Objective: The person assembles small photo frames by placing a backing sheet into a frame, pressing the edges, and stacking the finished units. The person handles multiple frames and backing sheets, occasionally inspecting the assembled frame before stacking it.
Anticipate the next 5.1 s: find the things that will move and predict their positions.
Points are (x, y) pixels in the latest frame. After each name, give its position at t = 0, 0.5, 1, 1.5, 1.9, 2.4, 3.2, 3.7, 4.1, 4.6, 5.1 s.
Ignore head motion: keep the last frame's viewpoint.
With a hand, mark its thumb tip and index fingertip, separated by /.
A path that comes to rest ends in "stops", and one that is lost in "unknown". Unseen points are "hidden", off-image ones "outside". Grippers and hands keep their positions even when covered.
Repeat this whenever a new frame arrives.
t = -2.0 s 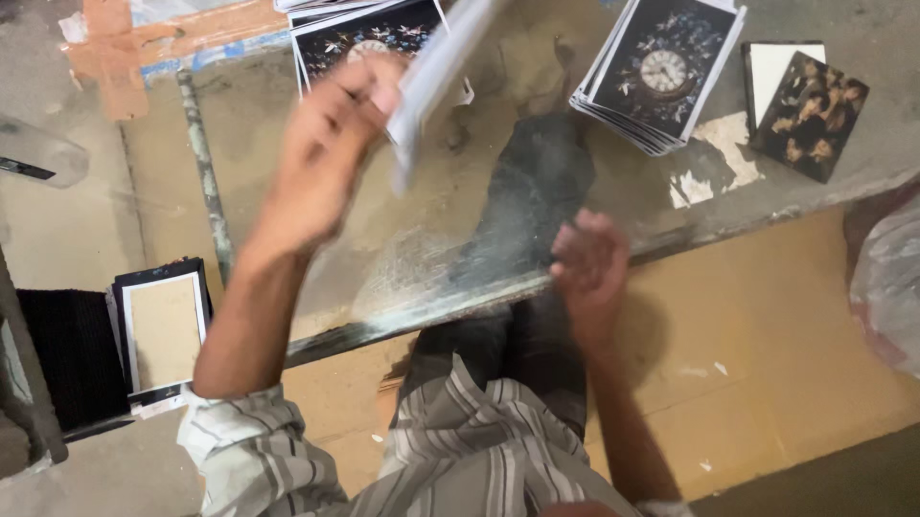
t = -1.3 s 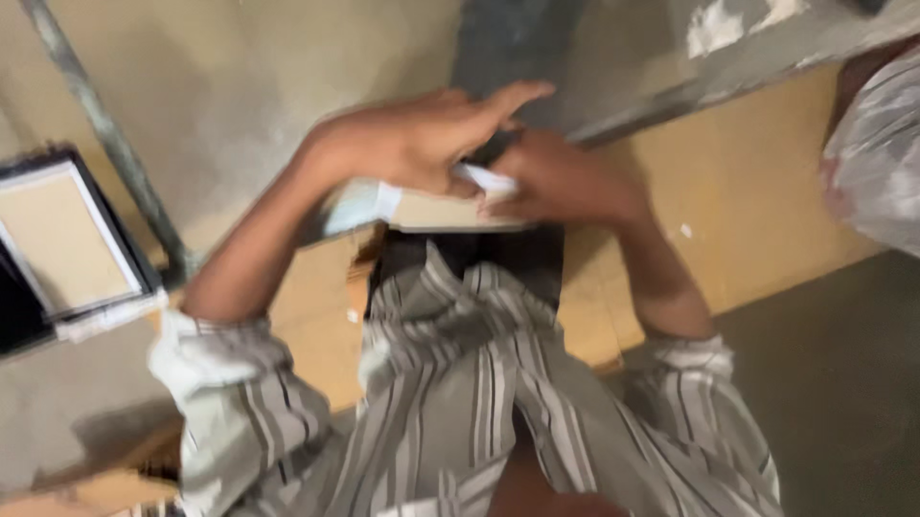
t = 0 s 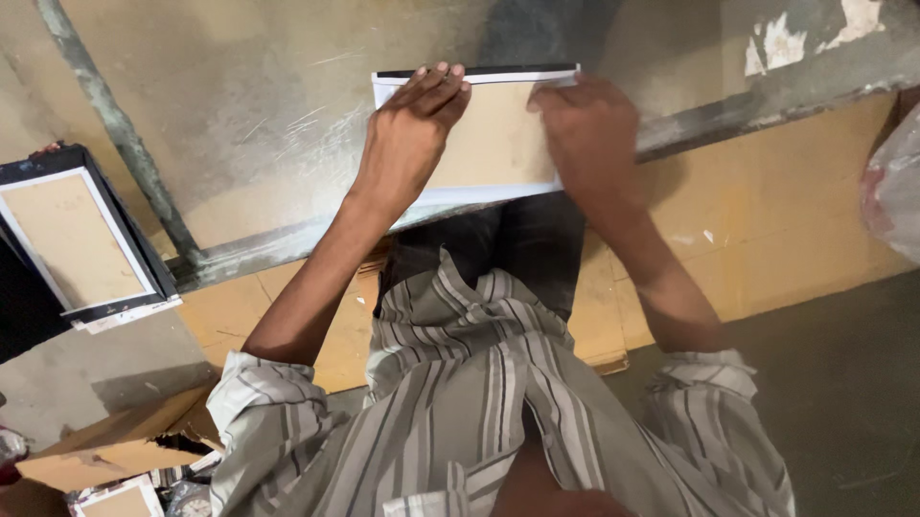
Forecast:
tan board with black printed paper cover: (482, 136) (450, 147) (455, 136) (489, 141) (480, 235) (506, 144) (504, 141) (527, 143) (535, 166) (521, 156) (520, 158)
left hand: (446, 111)/(461, 86) (417, 127)/(418, 101) (360, 140)/(323, 101) (425, 180)/(411, 185) (451, 227)/(500, 158) (451, 114)/(479, 85) (362, 142)/(355, 106) (487, 148)/(438, 178) (518, 125)/(514, 147) (489, 83)/(510, 112) (475, 75)/(499, 85)
right hand: (547, 109)/(535, 100) (514, 151)/(583, 73) (461, 158)/(545, 68) (509, 198)/(568, 114) (513, 234)/(519, 208) (557, 118)/(551, 81) (553, 156)/(645, 82) (543, 171)/(688, 92) (586, 113)/(566, 118) (624, 85)/(596, 95) (606, 85)/(578, 96)

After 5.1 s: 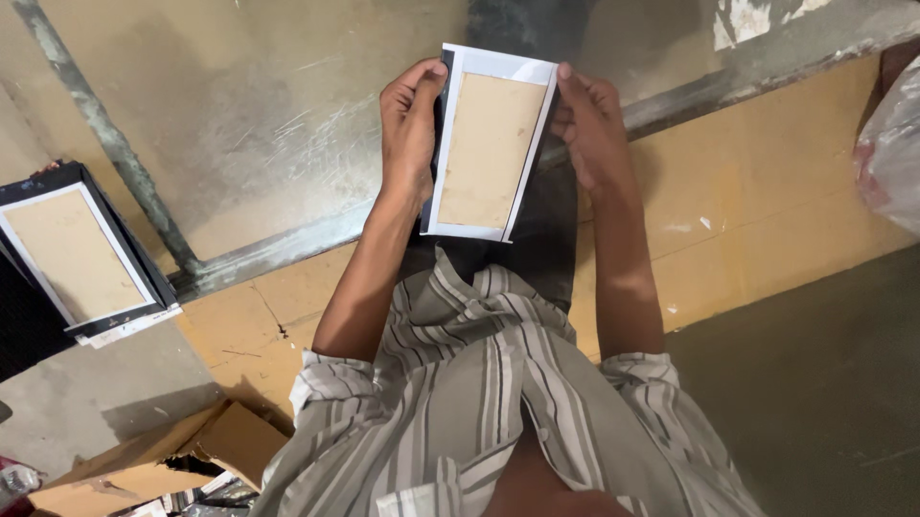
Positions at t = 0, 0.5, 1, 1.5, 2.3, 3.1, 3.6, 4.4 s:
tan board with black printed paper cover: (489, 145) (485, 146) (484, 145) (491, 148) (476, 150) (459, 155) (459, 150) (532, 85)
left hand: (438, 65)/(462, 74) (444, 58)/(467, 92) (448, 52)/(450, 105) (453, 92)/(465, 84) (452, 118)/(462, 83) (449, 115)/(450, 105) unknown
right hand: (566, 68)/(542, 82) (541, 79)/(530, 83) (542, 79)/(530, 82) (538, 79)/(528, 70) (492, 142)/(494, 68) (477, 133)/(521, 89) (478, 128)/(541, 77) (578, 80)/(607, 46)

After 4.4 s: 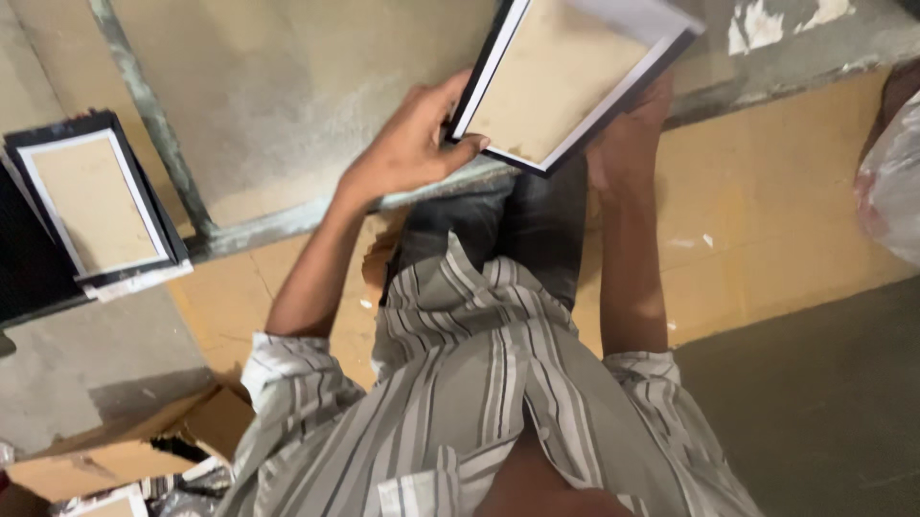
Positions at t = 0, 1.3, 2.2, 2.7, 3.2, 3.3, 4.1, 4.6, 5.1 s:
tan board with black printed paper cover: (563, 69) (528, 61) (532, 59) (535, 57) (532, 62) stops
left hand: (485, 130)/(497, 66) (207, 118)/outside (176, 190)/outside (189, 157)/outside (209, 142)/(271, 4) (205, 137)/outside (210, 155)/outside (220, 170)/outside (220, 155)/(334, 4)
right hand: (608, 71)/(639, 41) (649, 21)/(613, 32) (656, 29)/(621, 47) (660, 34)/(646, 85) (656, 39)/(640, 82) (653, 41)/(637, 85) (655, 44)/(637, 82) (652, 47)/(623, 78) (649, 50)/(619, 79)

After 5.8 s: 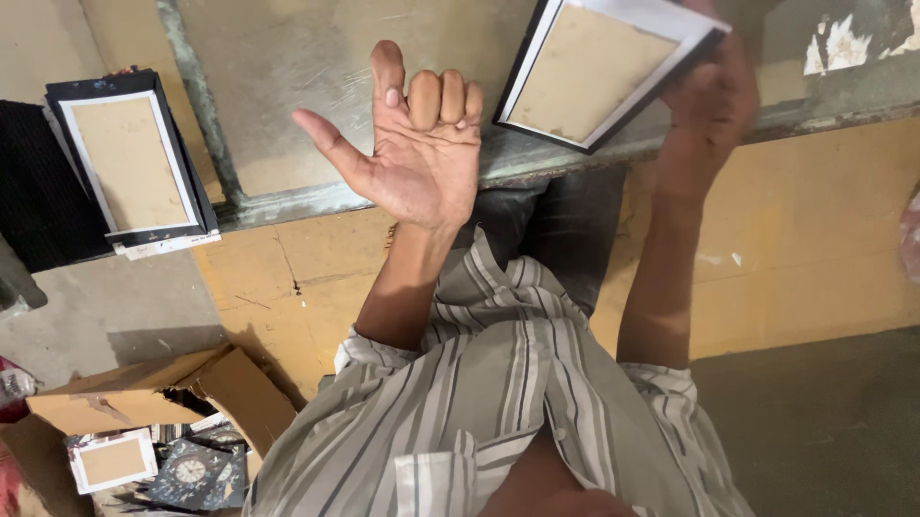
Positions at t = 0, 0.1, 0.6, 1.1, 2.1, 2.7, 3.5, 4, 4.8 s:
tan board with black printed paper cover: (597, 69) (595, 60) (591, 70) (591, 70) (591, 70) (591, 70) (591, 70) (605, 68) (578, 106)
left hand: (292, 114)/(391, 108) (289, 117)/(396, 103) (309, 169)/(423, 60) (337, 185)/(434, 54) (382, 84)/(497, 42) (374, 88)/(486, 38) (514, 101)/(481, 34) (536, 107)/(506, 37) (502, 17)/(540, 54)
right hand: (702, 80)/(707, 45) (668, 67)/(731, 17) (505, 163)/(522, 105) (516, 153)/(526, 114) (538, 155)/(562, 145) (547, 157)/(565, 155) (607, 132)/(683, 101) (598, 117)/(593, 96) (638, 47)/(600, 60)

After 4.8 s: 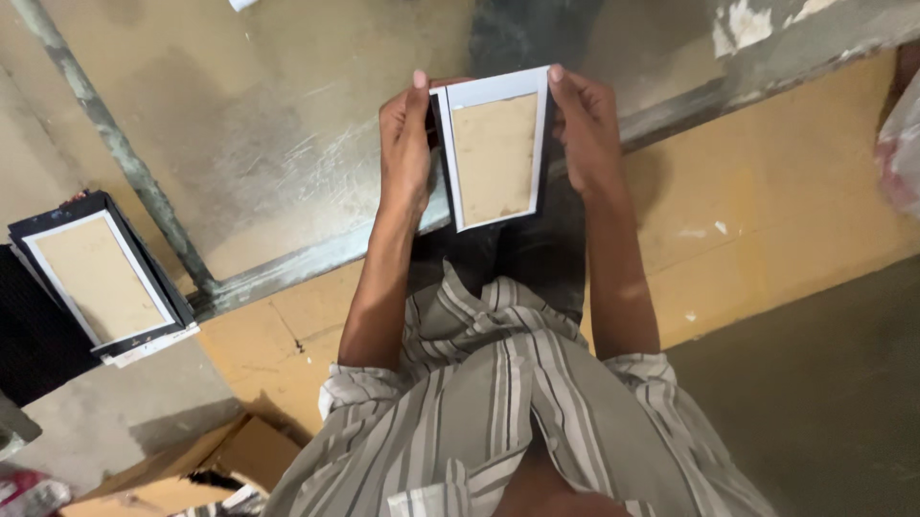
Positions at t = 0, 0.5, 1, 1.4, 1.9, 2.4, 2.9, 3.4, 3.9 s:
tan board with black printed paper cover: (493, 149) (497, 136) (480, 142) (484, 151) (480, 165) (483, 165) (486, 159) stops
left hand: (419, 70)/(467, 91) (440, 86)/(454, 127) (414, 81)/(430, 103) (399, 92)/(417, 105) (402, 93)/(426, 130) (401, 93)/(416, 135) (396, 91)/(417, 130) (399, 78)/(412, 122) (417, 86)/(426, 132)
right hand: (555, 67)/(526, 84) (540, 73)/(527, 66) (600, 101)/(631, 72) (648, 152)/(670, 132) (597, 111)/(596, 109) (688, 146)/(684, 132) (632, 169)/(674, 130) (573, 197)/(575, 198) (553, 113)/(550, 83)

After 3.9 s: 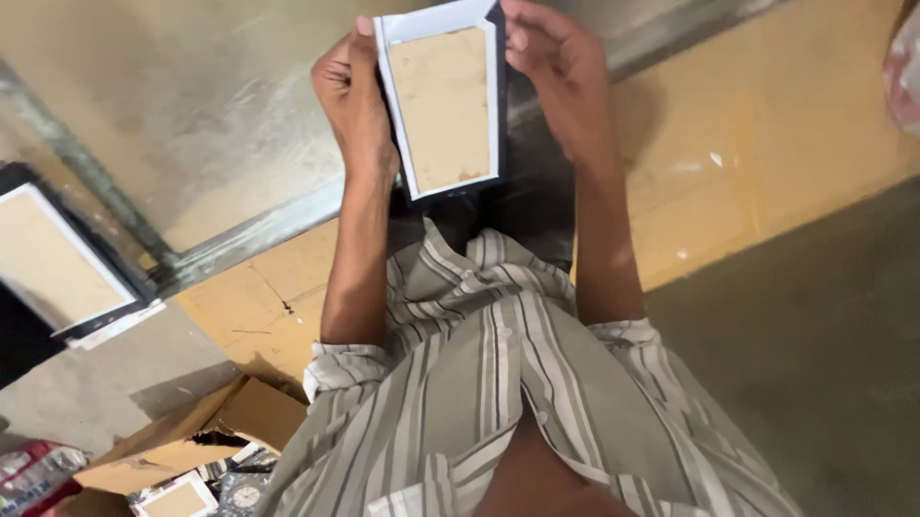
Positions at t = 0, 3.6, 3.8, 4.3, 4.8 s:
stack of black-covered boards: (55, 261) (55, 261) (55, 261) (122, 266) (103, 257)
left hand: (367, 29)/(385, 84) (93, 320)/(46, 303) (78, 414)/(30, 393) (118, 318)/(123, 315) (114, 330)/(124, 314)
right hand: (526, 49)/(522, 12) (433, 160)/(519, 112) (344, 212)/(414, 153) (97, 252)/(123, 225) (103, 264)/(114, 238)

